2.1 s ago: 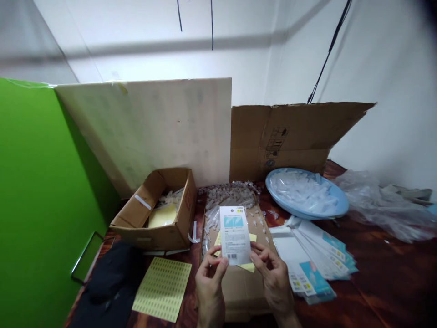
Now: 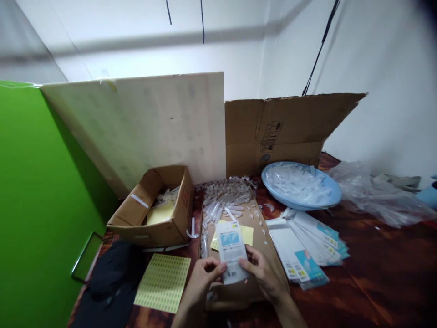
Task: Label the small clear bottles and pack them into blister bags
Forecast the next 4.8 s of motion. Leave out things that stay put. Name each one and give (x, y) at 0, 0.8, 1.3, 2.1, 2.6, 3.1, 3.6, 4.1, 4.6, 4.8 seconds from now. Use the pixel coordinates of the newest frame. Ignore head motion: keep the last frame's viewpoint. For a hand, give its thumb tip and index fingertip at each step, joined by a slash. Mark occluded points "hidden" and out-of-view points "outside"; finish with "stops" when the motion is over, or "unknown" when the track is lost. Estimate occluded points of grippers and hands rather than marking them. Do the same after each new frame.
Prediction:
white and teal blister bag: (232, 252) (335, 287) hidden hidden hidden hidden hidden hidden hidden hidden
yellow sticker sheet: (232, 238) (232, 238) (232, 238) (232, 238) (238, 242) (238, 242) (234, 256) (238, 256) (235, 263) (235, 266)
small clear bottle: hidden hidden hidden hidden (256, 213) (263, 234) (248, 243) hidden hidden hidden
left hand: (228, 264)/(224, 273) (220, 255)/(230, 263) (210, 258)/(212, 253) (207, 245)/(208, 241) (239, 238)/(238, 223) (236, 232)/(238, 228) (233, 238)/(236, 239) (235, 241)/(236, 243) (233, 244)/(235, 247) (232, 245)/(234, 249)
right hand: (238, 260)/(233, 250) (284, 247)/(266, 265) (245, 221)/(243, 224) (248, 221)/(243, 216) (264, 213)/(261, 209) (253, 231)/(250, 230) (237, 240)/(233, 240) (239, 242)/(236, 245) (238, 247)/(236, 251) (239, 249)/(237, 253)

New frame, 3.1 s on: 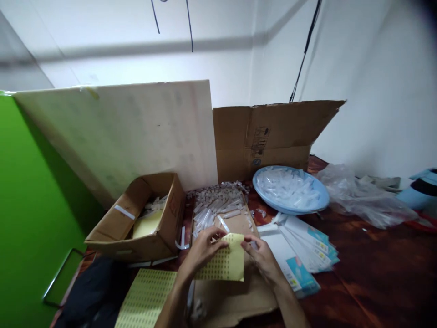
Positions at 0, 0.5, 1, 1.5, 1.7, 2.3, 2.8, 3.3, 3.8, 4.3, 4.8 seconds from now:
yellow sticker sheet: (222, 258) (223, 272) (227, 272) (224, 278) (224, 281) (225, 285) stops
small clear bottle: (253, 244) (238, 254) hidden hidden hidden (244, 251) (232, 265) (234, 264) (236, 267) stops
left hand: (226, 243)/(227, 238) (222, 250)/(225, 251) (223, 253)/(225, 255) (222, 256)/(223, 260) (221, 257)/(223, 262) (219, 257)/(221, 262) (225, 262)/(226, 264) (228, 261)/(230, 261) (230, 261)/(230, 264) (229, 262)/(229, 267) (231, 264)/(231, 268)
right hand: (242, 241)/(241, 239) (226, 252)/(222, 252) (229, 254)/(226, 256) (228, 259)/(226, 263) (228, 261)/(227, 266) (241, 251)/(236, 236) (227, 264)/(221, 247) (230, 266)/(223, 248) (231, 271)/(224, 250) stops

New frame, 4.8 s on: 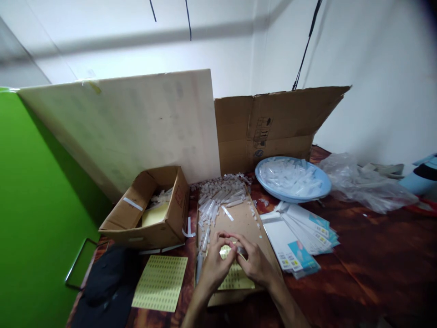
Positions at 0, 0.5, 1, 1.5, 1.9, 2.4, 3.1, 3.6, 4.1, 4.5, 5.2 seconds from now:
white and teal blister bag: (288, 245) (288, 245) (289, 244) (292, 236) (233, 262) (226, 276) (221, 286) (218, 281) (203, 281) (181, 286) (210, 277)
small clear bottle: (240, 251) (245, 248) (312, 245) (308, 240) (254, 240) (242, 234) (237, 250) (233, 247) hidden hidden hidden
white adhesive backing strip: hidden hidden hidden hidden (223, 216) (230, 228) (241, 247) (233, 237) (218, 238) (191, 236) (231, 236)
left hand: (236, 247)/(236, 250) (226, 247)/(226, 242) (225, 249)/(226, 246) (235, 249)/(243, 251) (220, 252)/(220, 262) (216, 260)/(215, 271) (215, 262)/(214, 271) (209, 257)/(209, 268) (194, 261)/(194, 272) (169, 270)/(171, 277) (203, 254)/(202, 264)
right hand: (237, 254)/(228, 236) (242, 248)/(234, 239) (303, 242)/(309, 247) (298, 247)/(298, 246) (251, 233)/(247, 229) (248, 223)/(252, 221) (236, 233)/(236, 234) (240, 231)/(244, 230) (216, 245)/(212, 258) unknown

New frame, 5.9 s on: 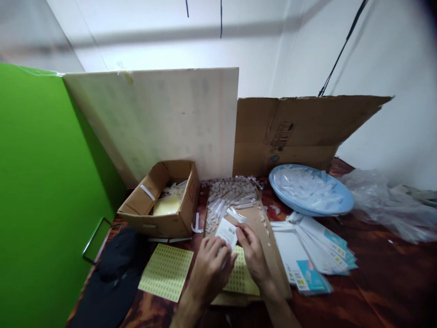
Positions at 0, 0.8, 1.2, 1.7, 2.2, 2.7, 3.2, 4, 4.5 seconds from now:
white and teal blister bag: (226, 239) (246, 290) (251, 281) (249, 271) (232, 251) (231, 246) (229, 227) (227, 228) (230, 230)
white adhesive backing strip: (236, 216) (211, 211) (199, 209) hidden hidden hidden hidden hidden hidden
left hand: (232, 252)/(232, 253) (234, 244)/(239, 245) (194, 203)/(195, 203) (174, 225)/(175, 221) (222, 236)/(228, 236) (221, 237)/(220, 242) (220, 245)/(217, 250) (216, 249)/(212, 261) (221, 253)/(218, 261)
right hand: (239, 230)/(233, 226) (236, 244)/(229, 248) (250, 236)/(242, 236) (250, 231)/(245, 234) (246, 236)/(245, 230) (245, 241)/(243, 244) (248, 246)/(246, 251) (246, 247)/(247, 255) (246, 242)/(248, 255)

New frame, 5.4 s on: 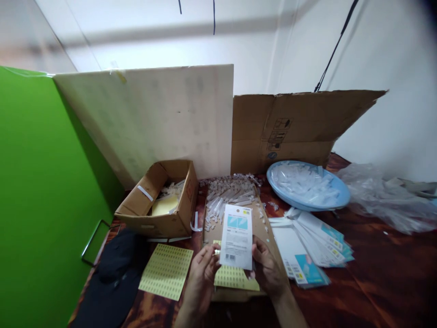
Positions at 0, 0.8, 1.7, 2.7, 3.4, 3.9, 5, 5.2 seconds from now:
white and teal blister bag: (237, 237) (240, 233) (236, 240) (233, 238) (384, 293) hidden hidden hidden
yellow sticker sheet: (236, 270) (236, 270) (236, 270) (236, 270) (236, 270) (236, 270) (236, 270) (232, 261)
small clear bottle: hidden hidden hidden hidden hidden hidden (248, 234) (257, 237)
left hand: (214, 248)/(218, 250) (224, 251)/(222, 253) (235, 254)/(230, 246) (229, 249)/(225, 253) (214, 230)/(222, 233) (213, 240)/(219, 244) (237, 248)/(232, 234) (232, 255)/(229, 249)
right hand: (252, 246)/(246, 251) (253, 243)/(250, 252) (249, 252)/(249, 261) (236, 252)/(234, 241) (294, 242)/(278, 250) (264, 231)/(263, 234) (251, 240)/(243, 239) (253, 240)/(251, 239)

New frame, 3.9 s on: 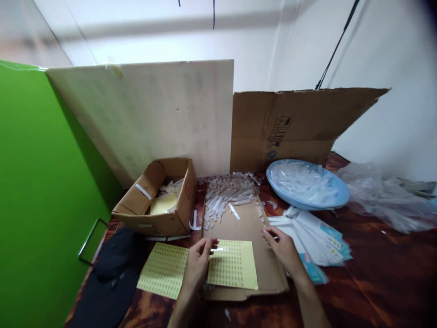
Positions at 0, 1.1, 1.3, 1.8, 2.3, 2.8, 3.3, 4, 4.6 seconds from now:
small clear bottle: hidden (248, 233) (256, 236) (252, 237) (252, 245) (251, 245) (253, 246) (254, 243) (242, 243)
left hand: (213, 239)/(218, 243) (236, 247)/(231, 233) (231, 254)/(228, 248) (229, 248)/(229, 242) (233, 239)/(235, 240) (233, 240)/(235, 242) (234, 241)/(237, 244) (233, 238)/(235, 243) (240, 240)/(240, 244)
right hand: (264, 231)/(263, 233) (250, 239)/(243, 238) (253, 239)/(250, 238) (245, 242)/(245, 239) (236, 242)/(233, 242) (238, 242)/(233, 241) (242, 243)/(234, 242) (243, 239)/(240, 235) (240, 240)/(236, 246)

